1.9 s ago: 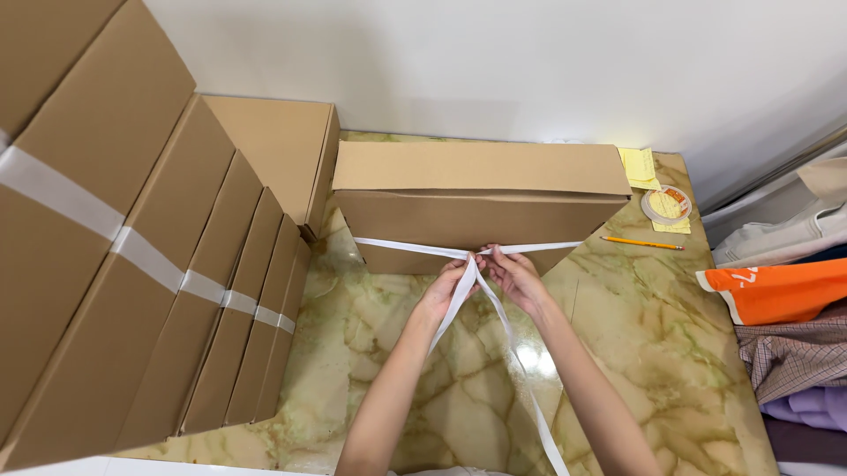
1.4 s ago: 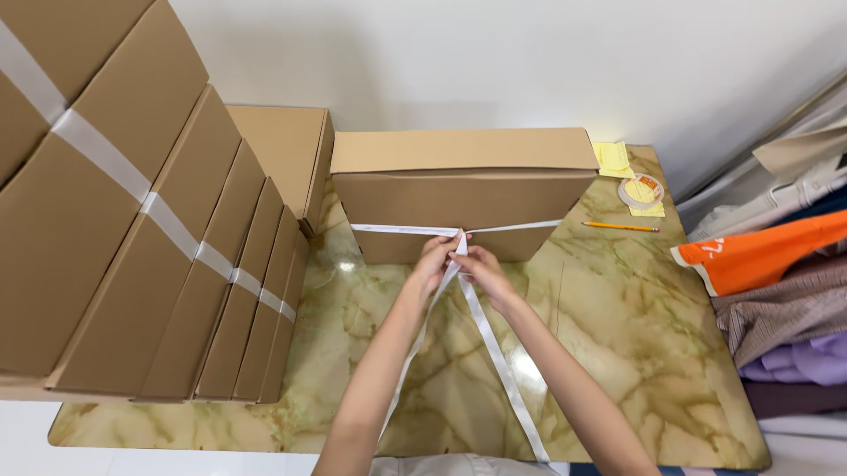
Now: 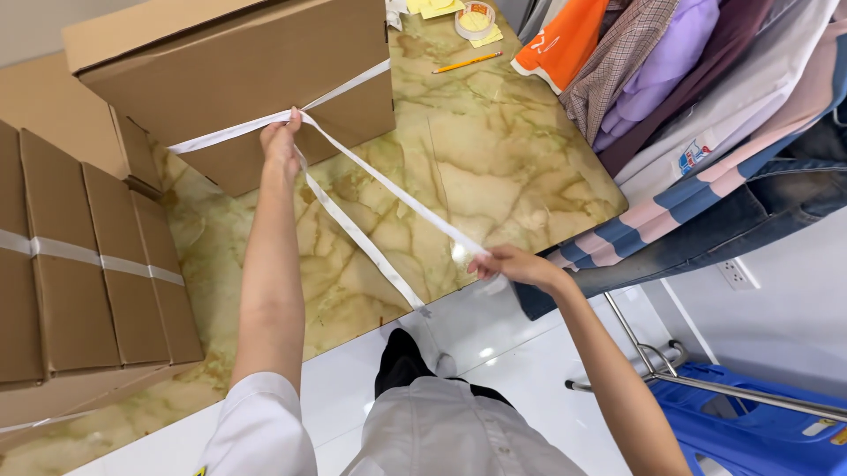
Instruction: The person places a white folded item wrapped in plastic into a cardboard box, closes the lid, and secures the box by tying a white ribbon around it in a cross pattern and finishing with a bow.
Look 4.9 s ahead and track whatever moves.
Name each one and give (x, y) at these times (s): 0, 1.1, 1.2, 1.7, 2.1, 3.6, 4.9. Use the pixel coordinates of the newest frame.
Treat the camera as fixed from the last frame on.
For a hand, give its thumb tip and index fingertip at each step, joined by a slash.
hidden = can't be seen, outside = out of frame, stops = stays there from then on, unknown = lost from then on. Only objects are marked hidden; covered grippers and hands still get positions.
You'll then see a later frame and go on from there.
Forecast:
left hand: (301, 99)/(295, 107) (308, 115)/(309, 118) (307, 114)/(309, 115) (282, 105)/(299, 108) (290, 103)/(302, 106) (308, 110)/(311, 120) (292, 130)/(296, 136)
right hand: (478, 256)/(473, 272) (333, 135)/(337, 129) (323, 128)/(328, 122) (323, 115)/(329, 122) (335, 106)/(338, 113) (308, 113)/(309, 119) (300, 116)/(306, 123)

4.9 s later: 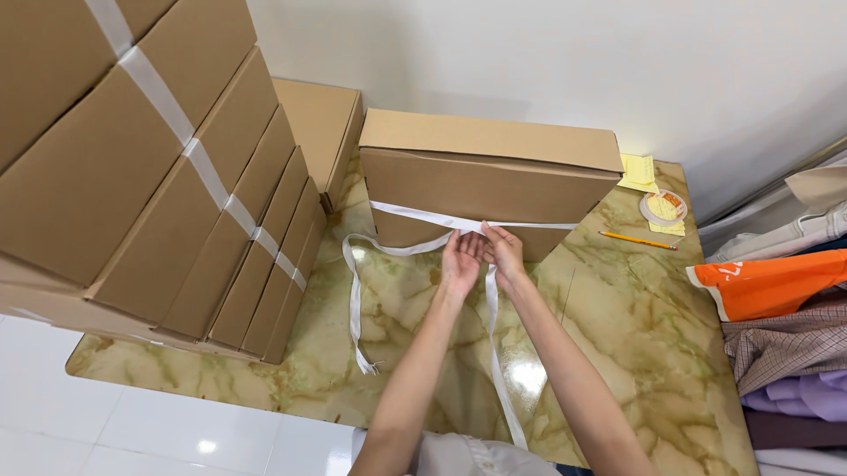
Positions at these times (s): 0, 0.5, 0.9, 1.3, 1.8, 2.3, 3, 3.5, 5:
left hand: (463, 225)/(463, 230) (451, 219)/(463, 233) (461, 195)/(472, 185) (469, 179)/(489, 171) (516, 144)/(515, 142) (504, 138)/(505, 134) (498, 132)/(498, 129) (496, 152)/(498, 119) (491, 152)/(494, 147)

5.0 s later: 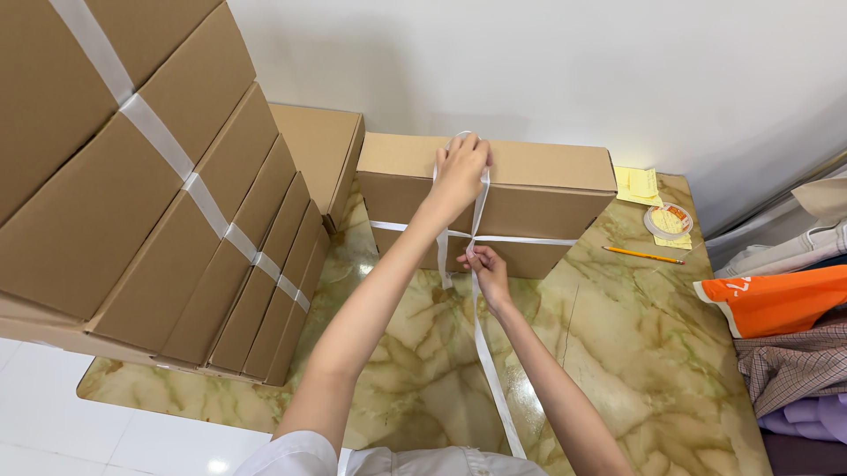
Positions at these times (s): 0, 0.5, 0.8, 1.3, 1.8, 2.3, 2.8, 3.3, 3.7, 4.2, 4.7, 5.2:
brown cardboard box: (482, 205) (482, 205) (482, 205) (482, 205) (482, 205) (482, 205) (482, 205) (482, 205) (482, 205) (482, 205) (465, 189) (475, 217)
white ribbon: (472, 238) (474, 236) (474, 238) (474, 239) (473, 240) (475, 240) (473, 241) (472, 236) (474, 236) (470, 246) (473, 224) (443, 251)
left hand: (483, 171)/(485, 167) (483, 174)/(490, 170) (489, 178)/(490, 168) (490, 186)/(494, 159) (506, 191)/(494, 161) (488, 184)/(491, 162) (494, 182)/(492, 164) (501, 179)/(488, 158) (502, 193)/(486, 149) (496, 216)/(486, 147) (463, 183)/(436, 125) (390, 218)/(383, 168)
right hand: (468, 250)/(466, 246) (470, 250)/(468, 246) (468, 250)/(466, 247) (468, 251)/(466, 248) (465, 252)/(462, 248) (468, 254)/(466, 250) (465, 254)/(463, 250) (468, 250)/(466, 248) (463, 264)/(469, 258) (468, 309)/(474, 313) (515, 289)/(511, 283) (544, 293)/(537, 288)

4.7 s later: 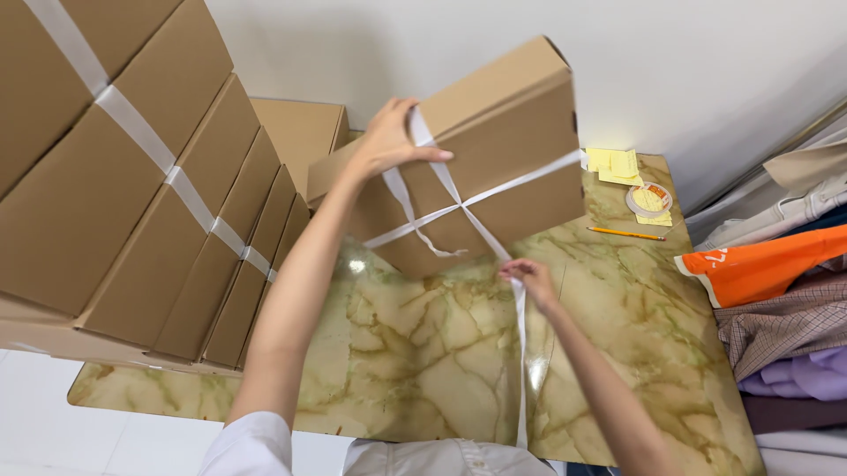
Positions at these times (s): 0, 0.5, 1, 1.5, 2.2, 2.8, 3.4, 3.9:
brown cardboard box: (453, 169) (464, 196) (475, 239) (428, 280) (450, 282) (457, 276) (466, 279) (466, 279)
white ribbon: (462, 205) (434, 233) (425, 286) (384, 258) (447, 241) (465, 266) (473, 276) (472, 277)
left hand: (450, 162)/(422, 107) (381, 199)/(371, 151) (364, 275)/(366, 186) (388, 327)/(407, 225) (429, 337)/(450, 292) (443, 345)/(462, 331) (463, 339)/(464, 312) (466, 288)/(474, 268)
right hand: (506, 269)/(502, 263) (533, 270)/(527, 266) (535, 260)/(523, 254) (499, 247)/(494, 240) (457, 212)/(460, 202) (462, 243)/(469, 245) (482, 282)/(484, 281) (476, 289)/(477, 288)

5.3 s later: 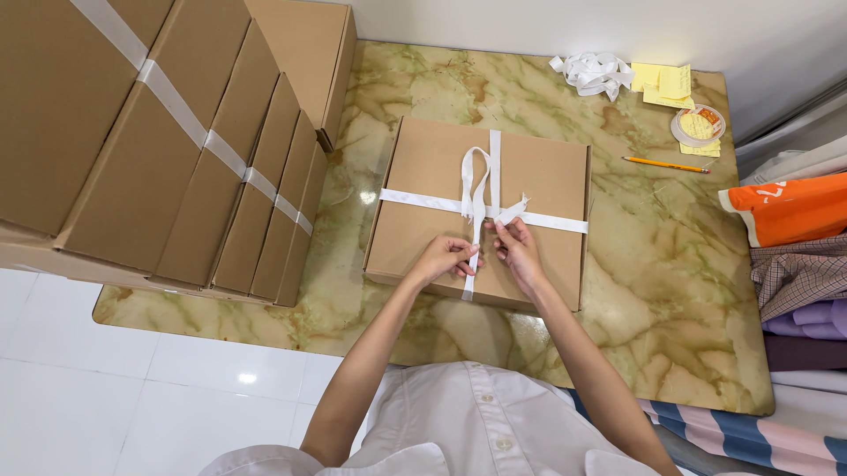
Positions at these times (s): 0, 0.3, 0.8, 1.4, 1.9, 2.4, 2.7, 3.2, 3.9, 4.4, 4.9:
left hand: (481, 248)/(481, 254) (480, 250)/(477, 252) (475, 243)/(478, 249) (476, 260)/(480, 253) (476, 269)/(479, 261) (484, 271)/(479, 271) (475, 258)/(475, 255) (485, 224)/(480, 224) (486, 221)/(481, 218) (491, 185)/(491, 180) (507, 187)/(502, 190)
right hand: (496, 222)/(497, 222) (488, 231)/(491, 230) (481, 235)/(490, 239) (478, 235)/(490, 237) (476, 234)/(487, 236) (486, 228)/(496, 233) stops

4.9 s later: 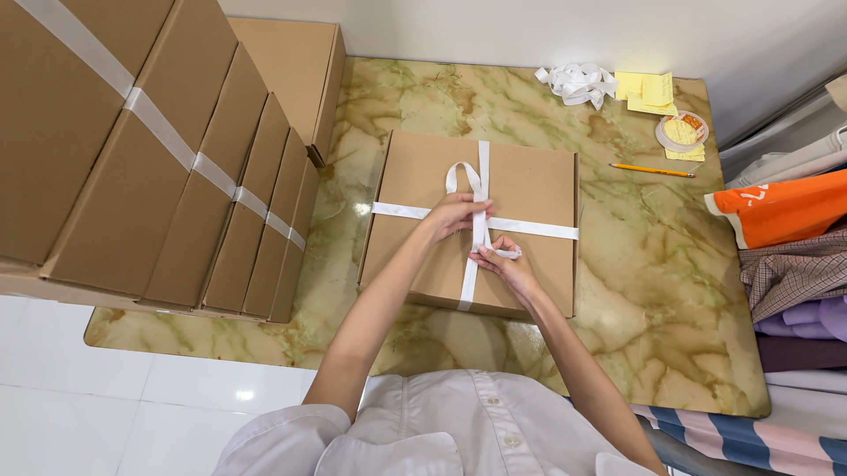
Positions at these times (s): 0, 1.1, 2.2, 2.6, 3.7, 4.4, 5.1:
left hand: (496, 199)/(491, 203) (460, 137)/(457, 141) (485, 209)/(486, 225) (491, 224)/(490, 230) (479, 213)/(483, 232) (477, 219)/(484, 236) (480, 232)/(483, 244)
right hand: (476, 246)/(486, 249) (483, 243)/(493, 247) (503, 279)/(486, 262) (507, 248)/(504, 234) (487, 215)/(489, 217) (490, 232)/(491, 235) (482, 271)/(483, 271)

